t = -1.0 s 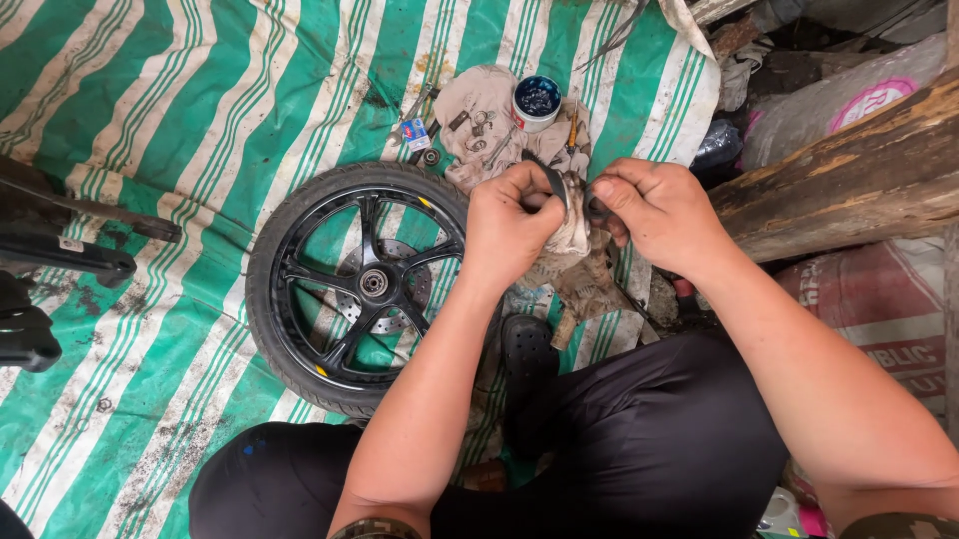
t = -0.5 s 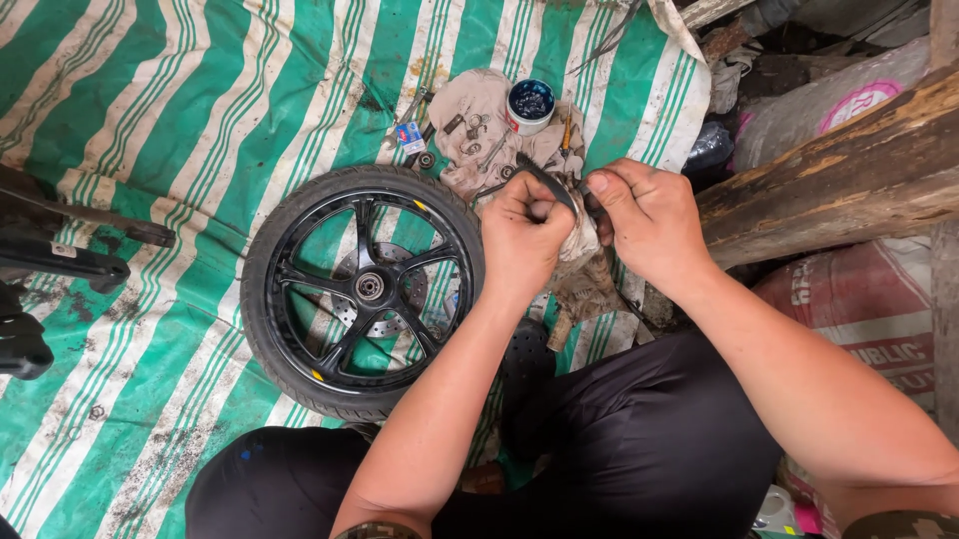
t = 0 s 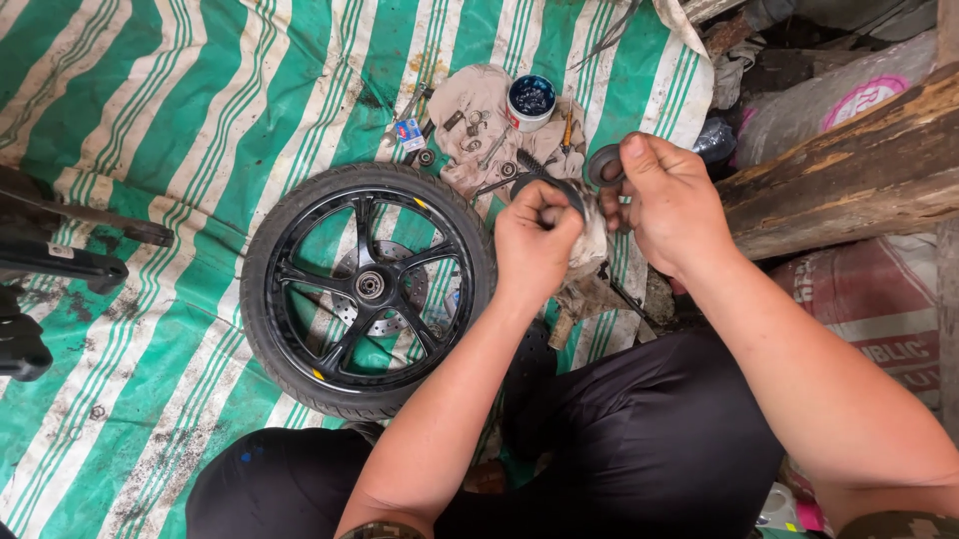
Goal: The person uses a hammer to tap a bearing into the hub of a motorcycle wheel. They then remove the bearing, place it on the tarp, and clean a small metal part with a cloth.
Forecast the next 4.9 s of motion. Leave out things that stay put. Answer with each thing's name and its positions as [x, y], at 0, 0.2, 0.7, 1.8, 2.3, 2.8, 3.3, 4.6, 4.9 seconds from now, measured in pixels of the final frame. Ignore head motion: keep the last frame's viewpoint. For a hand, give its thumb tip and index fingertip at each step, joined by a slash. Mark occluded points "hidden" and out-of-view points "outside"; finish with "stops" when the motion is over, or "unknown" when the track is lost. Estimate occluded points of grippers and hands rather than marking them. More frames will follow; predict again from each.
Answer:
dirty rag with black trim: [584, 244] [570, 234] [571, 242] [574, 244] [568, 228] [574, 235] [581, 230] [581, 218] [584, 214]
small dark round metal spacer: [605, 168] [605, 168] [595, 197] [592, 179] [610, 156] [591, 178] [589, 179] hidden hidden
left hand: [569, 213]/[568, 211] [538, 191]/[541, 192] [561, 195]/[557, 197] [554, 197]/[555, 196] [549, 173]/[563, 181] [549, 187]/[570, 175] [589, 207]/[579, 162] [594, 210]/[581, 167] [576, 212]/[571, 178]
right hand: [632, 133]/[609, 168] [631, 139]/[606, 171] [598, 175]/[593, 200] [607, 163]/[597, 182] [633, 143]/[614, 157] [609, 175]/[593, 179] [604, 167]/[588, 195] [601, 175]/[584, 197] [589, 190]/[585, 234]

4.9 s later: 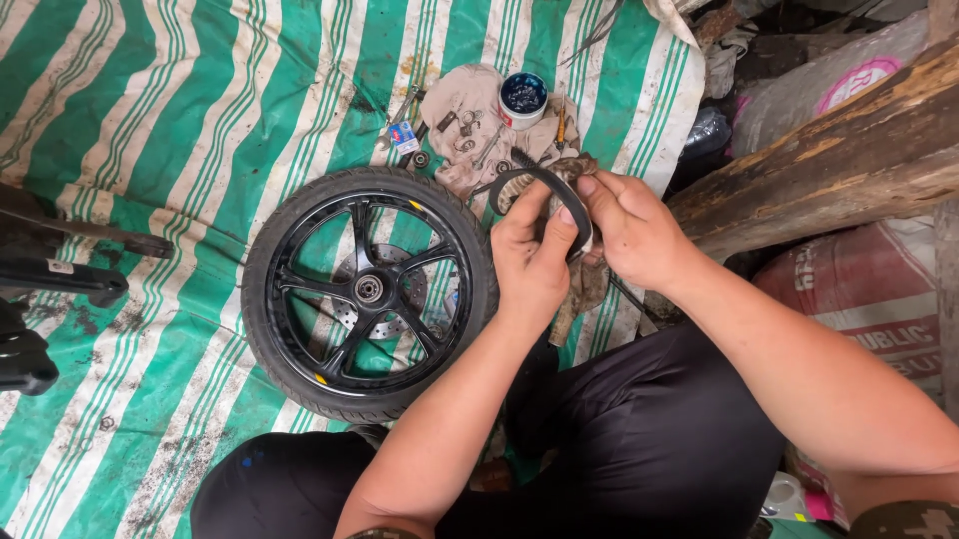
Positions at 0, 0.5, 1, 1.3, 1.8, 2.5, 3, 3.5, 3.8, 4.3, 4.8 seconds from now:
dirty rag with black trim: [572, 210] [562, 209] [548, 208] [555, 212] [574, 212] [550, 208] [549, 210] [572, 217] [559, 214] [543, 217] [573, 215]
small dark round metal spacer: hidden hidden [603, 167] [593, 186] [596, 200] [599, 223] [581, 206] [581, 205] [581, 204] [581, 202] hidden
left hand: [564, 208]/[558, 174] [529, 177]/[549, 171] [500, 170]/[507, 157] [527, 191]/[533, 192] [564, 209]/[573, 196] [532, 192]/[525, 151] [565, 209]/[561, 196] [569, 219]/[580, 212] [542, 199]/[558, 194] [501, 174]/[534, 166] [570, 219]/[572, 184]
right hand: [578, 186]/[576, 229] [568, 211]/[570, 243] [600, 189]/[599, 177] [604, 186]/[589, 186] [583, 195]/[569, 212] [598, 224]/[563, 219] [579, 202]/[563, 197] [598, 206]/[615, 239] [589, 228]/[593, 253] [593, 190]/[575, 174] [596, 193]/[586, 188]

